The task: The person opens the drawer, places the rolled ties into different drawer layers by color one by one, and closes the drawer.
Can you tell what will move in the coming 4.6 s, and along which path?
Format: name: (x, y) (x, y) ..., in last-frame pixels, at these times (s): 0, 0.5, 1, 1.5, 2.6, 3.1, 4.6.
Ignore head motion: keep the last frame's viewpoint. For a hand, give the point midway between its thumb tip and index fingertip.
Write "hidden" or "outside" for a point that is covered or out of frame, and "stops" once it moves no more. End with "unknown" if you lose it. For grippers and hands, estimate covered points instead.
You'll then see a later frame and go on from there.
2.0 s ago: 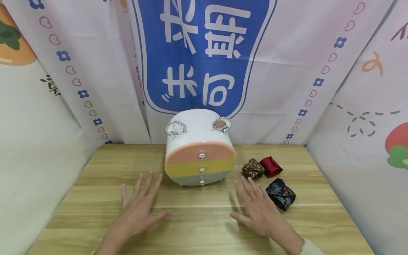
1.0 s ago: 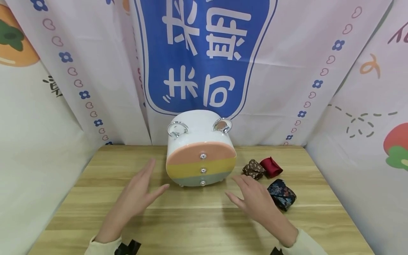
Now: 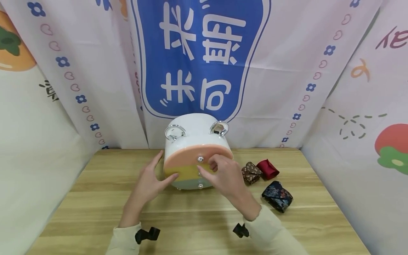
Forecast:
peach pink drawer: (198, 156) (198, 156) (198, 156) (198, 158) (199, 163) (200, 164) (201, 170)
right hand: (198, 167) (195, 164) (195, 164) (195, 166) (197, 175) (197, 176) (200, 185)

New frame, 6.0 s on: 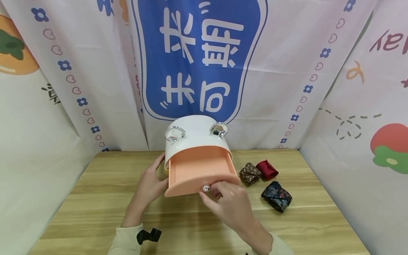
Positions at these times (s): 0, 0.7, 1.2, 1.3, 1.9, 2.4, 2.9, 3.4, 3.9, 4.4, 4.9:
rolled red tie: (267, 170) (267, 170) (267, 170) (267, 170) (267, 170) (267, 169) (266, 169) (266, 169) (270, 170) (274, 169) (276, 168)
right hand: (200, 194) (249, 189) (274, 173) (274, 172) (268, 170) (264, 172) (261, 173) (262, 173) (267, 173) (271, 173) (272, 171)

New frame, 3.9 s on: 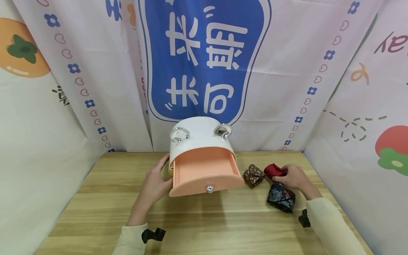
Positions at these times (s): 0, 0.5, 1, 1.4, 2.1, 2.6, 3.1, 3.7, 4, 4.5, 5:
rolled red tie: (274, 171) (278, 170) (279, 169) (276, 169) (271, 168) (265, 163) (258, 159) (251, 156) (246, 155) (234, 154) (218, 156)
right hand: (271, 175) (275, 174) (276, 172) (273, 171) (266, 171) (261, 166) (254, 162) (247, 159) (243, 158) (232, 157) (217, 158)

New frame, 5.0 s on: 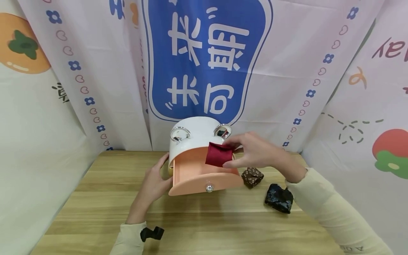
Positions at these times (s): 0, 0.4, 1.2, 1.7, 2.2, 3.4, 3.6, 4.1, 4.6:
rolled red tie: (219, 155) (209, 158) (204, 161) stops
right hand: (217, 157) (208, 160) (203, 163) (203, 164) (202, 165) (213, 158) (217, 158) (220, 171) (218, 183)

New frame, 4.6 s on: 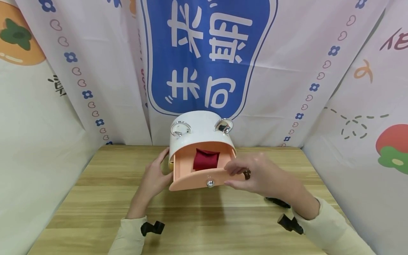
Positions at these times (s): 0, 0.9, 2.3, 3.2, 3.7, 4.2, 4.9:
peach pink drawer: (206, 173) (206, 173) (205, 166) (203, 158) (203, 155) stops
right hand: (220, 180) (208, 191) (201, 181) (198, 170) (198, 164) (198, 161) (198, 160)

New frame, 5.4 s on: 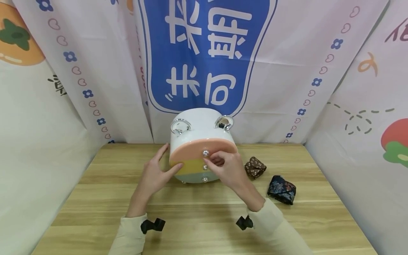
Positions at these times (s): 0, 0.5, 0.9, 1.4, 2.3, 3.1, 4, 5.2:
right hand: (201, 161) (203, 170) (201, 171) (198, 170) (198, 172) (199, 176) (200, 183) (200, 183)

